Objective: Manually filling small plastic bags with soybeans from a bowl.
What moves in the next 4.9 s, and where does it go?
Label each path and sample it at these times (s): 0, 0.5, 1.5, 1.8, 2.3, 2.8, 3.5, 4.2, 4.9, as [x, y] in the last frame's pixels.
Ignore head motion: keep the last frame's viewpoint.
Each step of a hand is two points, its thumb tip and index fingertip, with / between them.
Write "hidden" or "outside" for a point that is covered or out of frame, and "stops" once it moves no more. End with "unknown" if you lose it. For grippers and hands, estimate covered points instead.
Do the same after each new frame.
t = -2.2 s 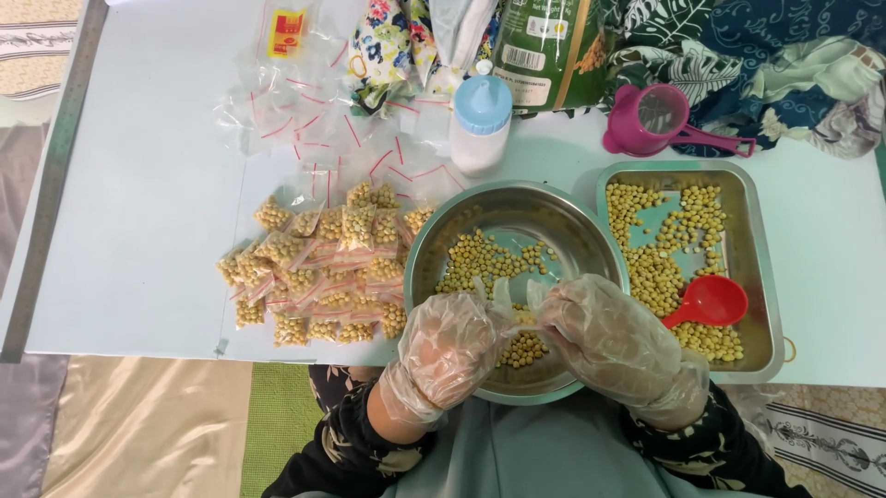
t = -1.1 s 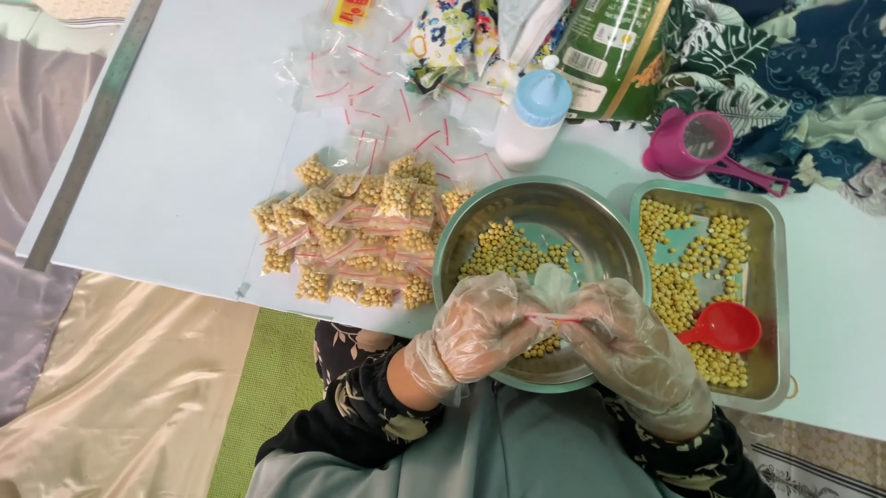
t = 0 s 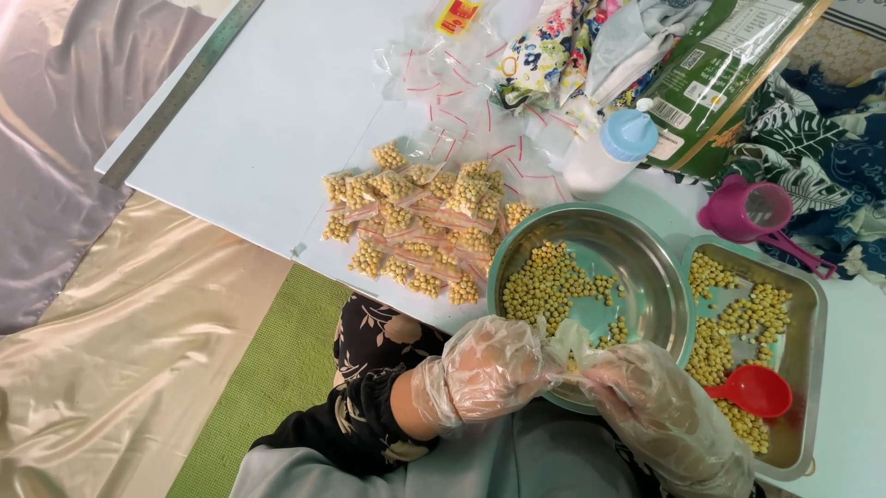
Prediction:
small zip bag filled with soybeans: [569, 369] [524, 322] [499, 236] [471, 243] stops
small clear zip bag with red seal: [537, 187] [537, 187] [537, 187] [537, 187] [537, 187] [537, 187] [537, 187] [556, 184] [591, 168]
left hand: [550, 369]/[554, 362] [495, 330]/[502, 316] [474, 240]/[468, 231] [535, 292]/[551, 260] [560, 343]/[550, 325] [561, 369]/[557, 350] [507, 255]/[513, 193] [513, 261]/[508, 193] [516, 266]/[516, 209]
right hand: [592, 390]/[589, 372] [543, 333]/[535, 325] [511, 246]/[511, 232] [566, 324]/[552, 299] [604, 377]/[600, 342] [612, 385]/[607, 362] [561, 217]/[568, 204] [539, 202]/[560, 189] [575, 204]/[580, 199]

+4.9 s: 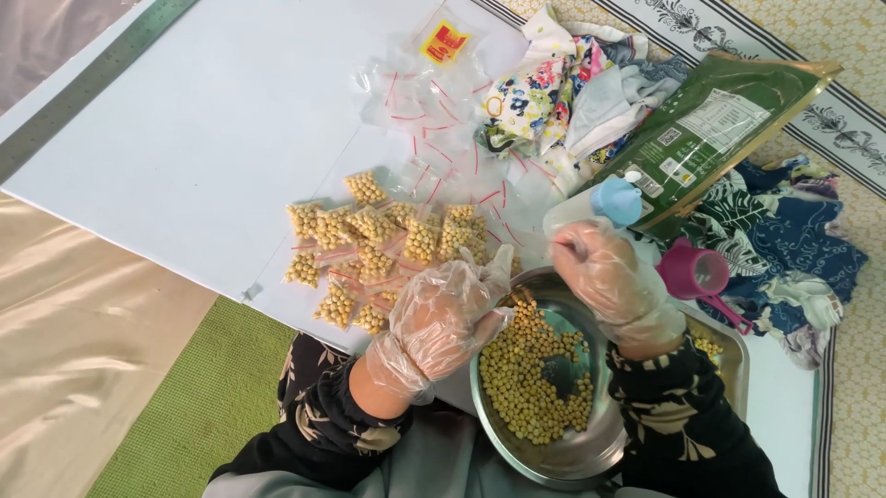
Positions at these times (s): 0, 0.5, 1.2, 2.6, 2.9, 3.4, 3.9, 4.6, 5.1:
small clear zip bag with red seal: [568, 221] [600, 375] [556, 438] [531, 354] [520, 343] [559, 368] [571, 370] [581, 371] [565, 365]
left hand: [500, 311]/[511, 256] [538, 384]/[553, 342] outside/[616, 439] [545, 345]/[548, 340] [538, 364]/[540, 327] [550, 367]/[568, 341] [570, 397]/[591, 349] [564, 388]/[587, 358] [555, 381]/[577, 342]
right hand: [549, 252]/[553, 248] [650, 416]/[650, 408] [568, 432]/[562, 419] [519, 356]/[515, 341] [504, 345]/[494, 328] [584, 400]/[577, 389] [573, 382]/[579, 391] [587, 376]/[590, 389] [512, 422]/[523, 394]

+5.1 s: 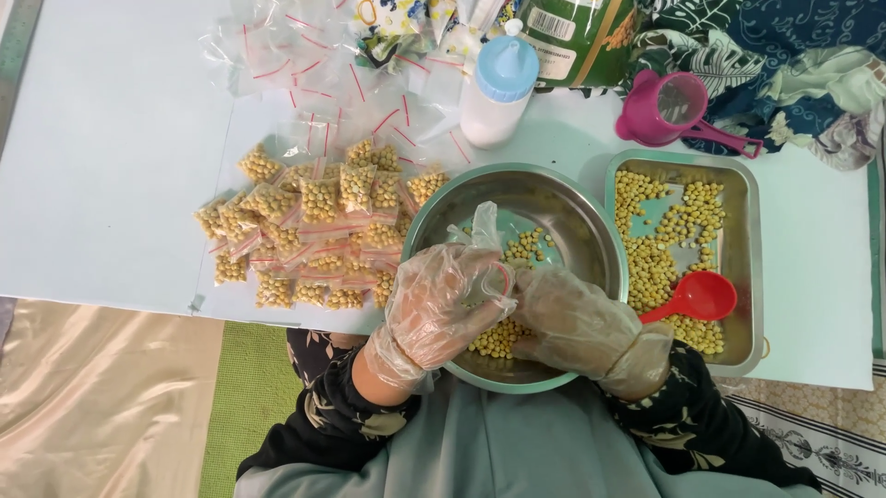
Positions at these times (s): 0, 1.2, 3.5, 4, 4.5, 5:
small clear zip bag with red seal: [496, 282] [503, 293] [503, 295] [497, 302] [492, 290] [495, 294]
left hand: [502, 298]/[499, 253] [508, 314]/[509, 272] [517, 296]/[515, 269] [507, 315]/[511, 282] [501, 285]/[511, 256] [504, 291]/[518, 264]
right hand: [496, 342]/[504, 308] [539, 311]/[516, 286] [560, 315]/[557, 315] [514, 297]/[515, 306] [501, 343]/[513, 312] [503, 329]/[503, 304]

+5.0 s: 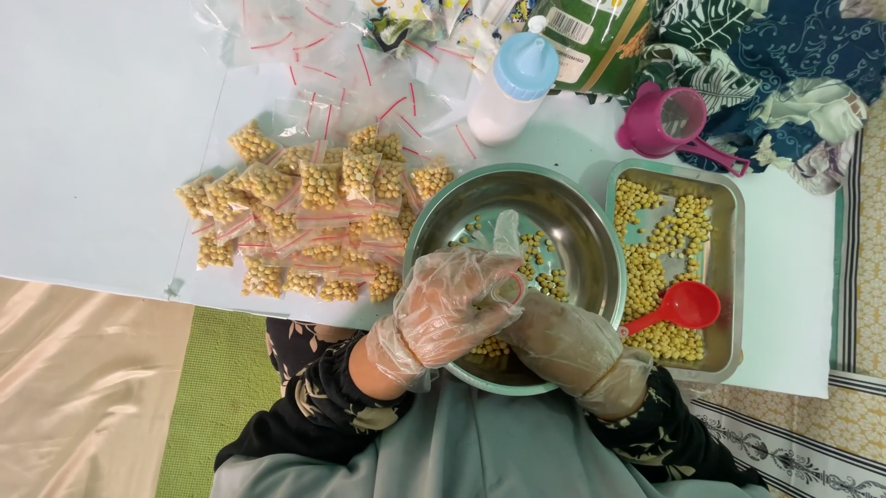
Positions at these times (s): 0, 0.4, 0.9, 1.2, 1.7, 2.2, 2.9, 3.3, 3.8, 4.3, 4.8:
small clear zip bag with red seal: [507, 290] [526, 294] [520, 305] [524, 307] [526, 308] [527, 310] [519, 301] [522, 305] [520, 308] [511, 288] [501, 282]
left hand: [515, 289]/[534, 262] [534, 295]/[535, 258] [551, 311]/[527, 290] [536, 316]/[549, 285] [528, 316]/[550, 284] [537, 310]/[543, 280] [515, 310]/[547, 279] [516, 312]/[547, 281] [521, 313]/[548, 284] [519, 301]/[528, 264] [505, 300]/[513, 254]
right hand: [499, 324]/[501, 300] [566, 314]/[569, 328] [567, 321]/[528, 278] [540, 343]/[527, 291] [529, 321]/[518, 304] [569, 319]/[572, 329] [559, 325]/[556, 311] [508, 346]/[523, 306] [518, 322]/[509, 299] [505, 296]/[524, 264] [513, 304]/[511, 292]

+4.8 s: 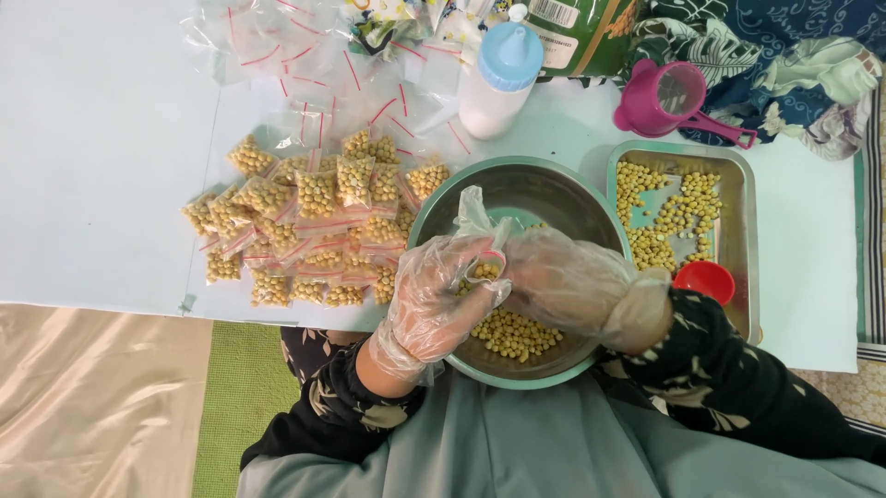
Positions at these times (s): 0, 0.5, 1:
right hand: [509, 293]/[507, 281] [487, 352]/[496, 330] [534, 302]/[513, 298]

